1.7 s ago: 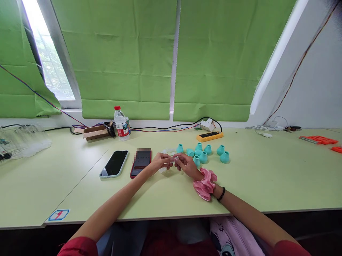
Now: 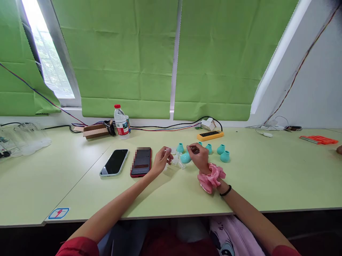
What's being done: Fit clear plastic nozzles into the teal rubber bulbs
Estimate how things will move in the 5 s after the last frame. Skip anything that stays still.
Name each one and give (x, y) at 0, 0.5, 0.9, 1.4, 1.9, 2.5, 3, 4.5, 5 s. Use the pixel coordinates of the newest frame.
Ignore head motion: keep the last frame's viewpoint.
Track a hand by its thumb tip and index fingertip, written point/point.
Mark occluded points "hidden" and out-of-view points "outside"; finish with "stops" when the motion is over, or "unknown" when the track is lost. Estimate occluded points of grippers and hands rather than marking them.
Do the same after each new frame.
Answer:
teal rubber bulb: (185, 158) (178, 166) (173, 164) (174, 163) (166, 158) (170, 163) (172, 162) (169, 161) (168, 158)
clear plastic nozzle: (171, 151) (178, 156) (175, 156) (179, 153) (174, 156) (178, 164) (181, 163) (176, 159) (174, 157)
left hand: (171, 149)/(171, 153) (178, 157)/(179, 158) (172, 151)/(174, 156) (176, 155)/(175, 155) (170, 153)/(171, 156) (176, 169)/(174, 163) (179, 167)/(178, 162) (179, 161)/(177, 158) (175, 158)/(175, 154)
right hand: (188, 147)/(188, 149) (181, 152)/(181, 154) (176, 156)/(176, 151) (179, 154)/(183, 149) (177, 160)/(175, 154) (178, 168)/(181, 163) (180, 166)/(180, 157) (183, 154)/(182, 155) (182, 159)/(181, 156)

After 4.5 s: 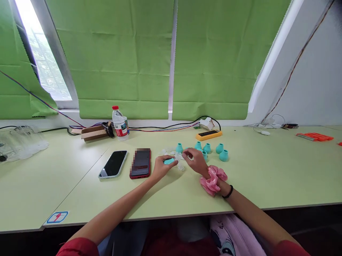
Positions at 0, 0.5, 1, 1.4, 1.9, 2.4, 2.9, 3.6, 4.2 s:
clear plastic nozzle cap: hidden hidden (184, 158) (182, 152) stops

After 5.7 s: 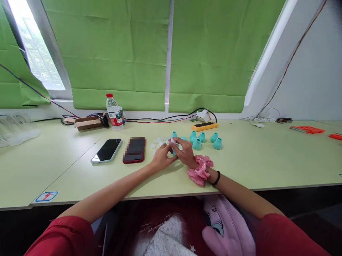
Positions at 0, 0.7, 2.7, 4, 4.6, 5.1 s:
teal rubber bulb: (175, 151) (187, 137) (183, 131) stops
clear plastic nozzle cap: (173, 142) (193, 123) (183, 120) (182, 124) stops
left hand: (178, 154)/(175, 151) (171, 149)/(171, 147) (179, 163)/(183, 158) (170, 157)/(173, 153) (168, 155)/(172, 151) (165, 153)/(167, 148)
right hand: (172, 143)/(170, 141) (191, 126)/(190, 123) (180, 115)/(181, 119) unknown

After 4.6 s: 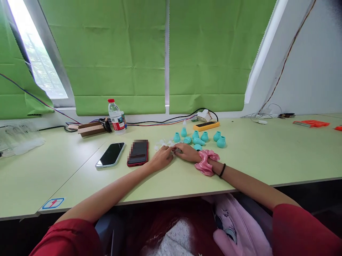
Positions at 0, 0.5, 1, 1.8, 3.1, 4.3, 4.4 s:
left hand: (171, 156)/(175, 151) (169, 153)/(170, 149) (170, 155)/(174, 155) (170, 156)/(174, 151) (168, 151)/(172, 148) (164, 149)/(163, 149) (166, 152)/(163, 151)

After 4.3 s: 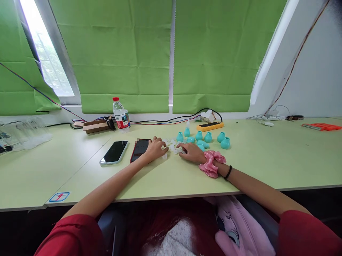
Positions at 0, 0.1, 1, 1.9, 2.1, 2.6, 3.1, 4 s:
left hand: (168, 148)/(166, 148) (169, 151)/(167, 150) (176, 153)/(177, 152) (177, 155)/(178, 153) (176, 155)/(178, 151) (174, 155)/(175, 153) (176, 156)/(176, 154) (178, 159)/(178, 155)
right hand: (181, 153)/(178, 148) (181, 152)/(178, 147) (178, 156)/(176, 154) (178, 156)/(174, 152) (178, 156)/(175, 152) (179, 157)/(175, 153) stops

